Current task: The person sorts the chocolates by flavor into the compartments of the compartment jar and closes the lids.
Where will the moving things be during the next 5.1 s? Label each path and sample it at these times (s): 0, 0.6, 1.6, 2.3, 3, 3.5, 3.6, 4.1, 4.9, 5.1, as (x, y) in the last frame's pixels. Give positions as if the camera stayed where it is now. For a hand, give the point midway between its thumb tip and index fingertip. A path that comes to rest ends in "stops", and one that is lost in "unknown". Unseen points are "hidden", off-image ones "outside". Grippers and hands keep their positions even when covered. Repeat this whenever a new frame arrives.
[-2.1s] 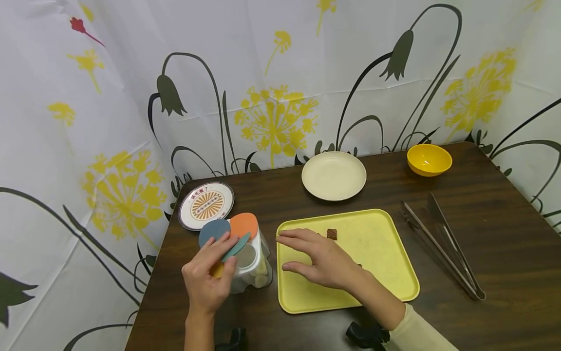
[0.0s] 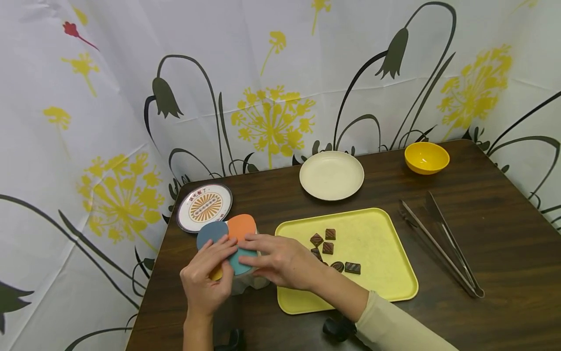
teal jar lid: (244, 261) (243, 261) (243, 262) (244, 260) (244, 259) (243, 259) (243, 258) (248, 247) (249, 235) (247, 233)
yellow jar lid: (216, 274) (216, 274) (216, 274) (216, 274) (216, 274) (220, 275) (221, 275) (225, 277) (242, 269) (244, 268)
left hand: (220, 250) (220, 250) (222, 250) (222, 251) (221, 253) (219, 253) (219, 253) (224, 260) (236, 268) (239, 266)
right hand: (237, 267) (237, 263) (239, 262) (235, 266) (235, 266) (235, 267) (237, 266) (247, 250) (245, 251) (244, 258)

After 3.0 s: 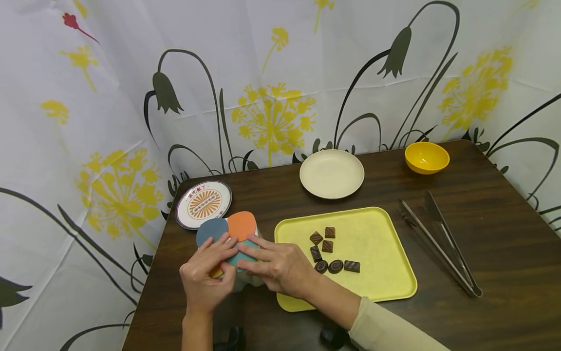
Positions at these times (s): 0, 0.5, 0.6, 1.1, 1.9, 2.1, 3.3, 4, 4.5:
teal jar lid: (244, 256) (243, 257) (243, 256) (248, 244) (250, 232) (248, 231) stops
yellow jar lid: (216, 272) (220, 273) (221, 273) (225, 274) (242, 267) (244, 266) (246, 264) (243, 261) (240, 254)
left hand: (221, 250) (219, 250) (219, 250) (224, 257) (236, 265) (239, 263) (241, 259) (238, 255) (230, 249)
right hand: (235, 263) (235, 264) (236, 263) (247, 248) (245, 248) (244, 255) (244, 258) (242, 252) (244, 244)

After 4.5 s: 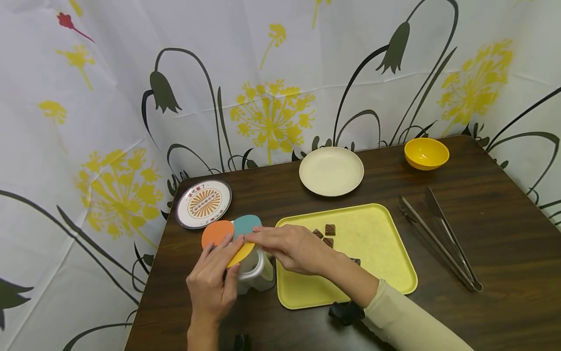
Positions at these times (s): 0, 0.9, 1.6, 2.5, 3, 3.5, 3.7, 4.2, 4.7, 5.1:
metal tongs: (439, 238) (439, 238) (439, 238) (439, 238) (439, 238) (439, 238) (439, 238) (432, 226) (432, 230) (434, 232)
right hand: (244, 243) (247, 239) (248, 241) (263, 246) (315, 227) (382, 221) (400, 221) (420, 225) (425, 229) (428, 230)

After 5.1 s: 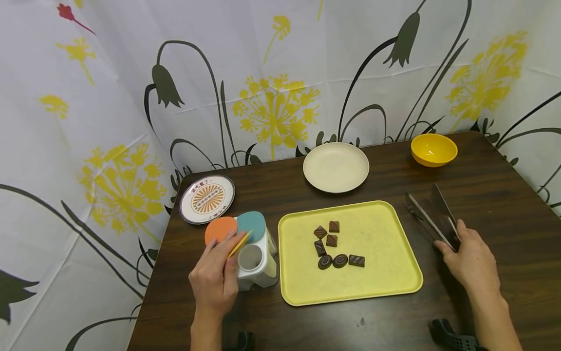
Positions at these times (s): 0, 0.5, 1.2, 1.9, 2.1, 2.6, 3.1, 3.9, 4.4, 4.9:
metal tongs: (443, 232) (444, 229) (415, 232) (397, 259) (397, 260) (396, 257) (398, 253) stops
right hand: (434, 229) (434, 225) (407, 236) (386, 259) (386, 260) (386, 257) stops

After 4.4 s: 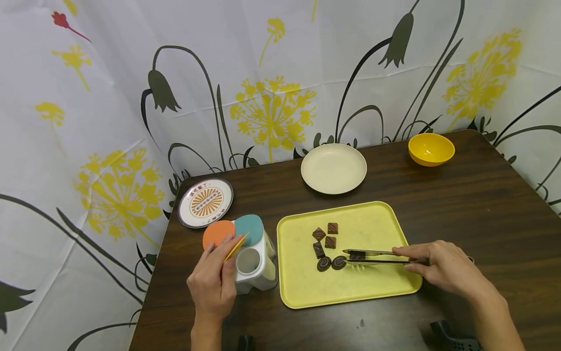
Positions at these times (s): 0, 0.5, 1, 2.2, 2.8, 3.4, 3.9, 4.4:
metal tongs: (394, 257) (394, 253) (377, 241) (329, 249) (317, 249) (335, 237) (307, 244) (294, 250)
dark rectangular chocolate: (358, 256) (356, 251) (334, 241) (287, 256) (288, 254) (294, 238) (267, 249) (253, 258)
right hand: (386, 258) (386, 254) (370, 243) (320, 247) (311, 249) (328, 237) (310, 244) (296, 249)

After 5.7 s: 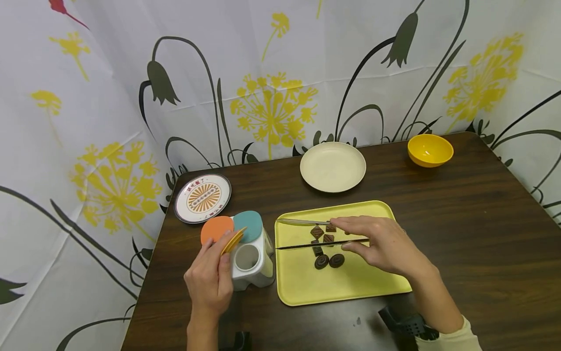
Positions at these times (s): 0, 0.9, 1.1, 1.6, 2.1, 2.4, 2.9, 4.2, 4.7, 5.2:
metal tongs: (331, 234) (345, 242) (345, 242) (346, 242) (347, 239) (346, 234) (332, 235) (290, 249) (291, 248) (331, 226)
dark rectangular chocolate: (316, 249) (316, 249) (316, 249) (316, 245) (316, 239) (312, 234) (292, 237) (248, 255) hidden hidden
brown square chocolate: (329, 240) (329, 240) (330, 241) (339, 244) stops
right hand: (325, 236) (337, 243) (336, 243) (338, 243) (340, 240) (340, 236) (327, 238) (288, 249) (289, 248) (325, 228)

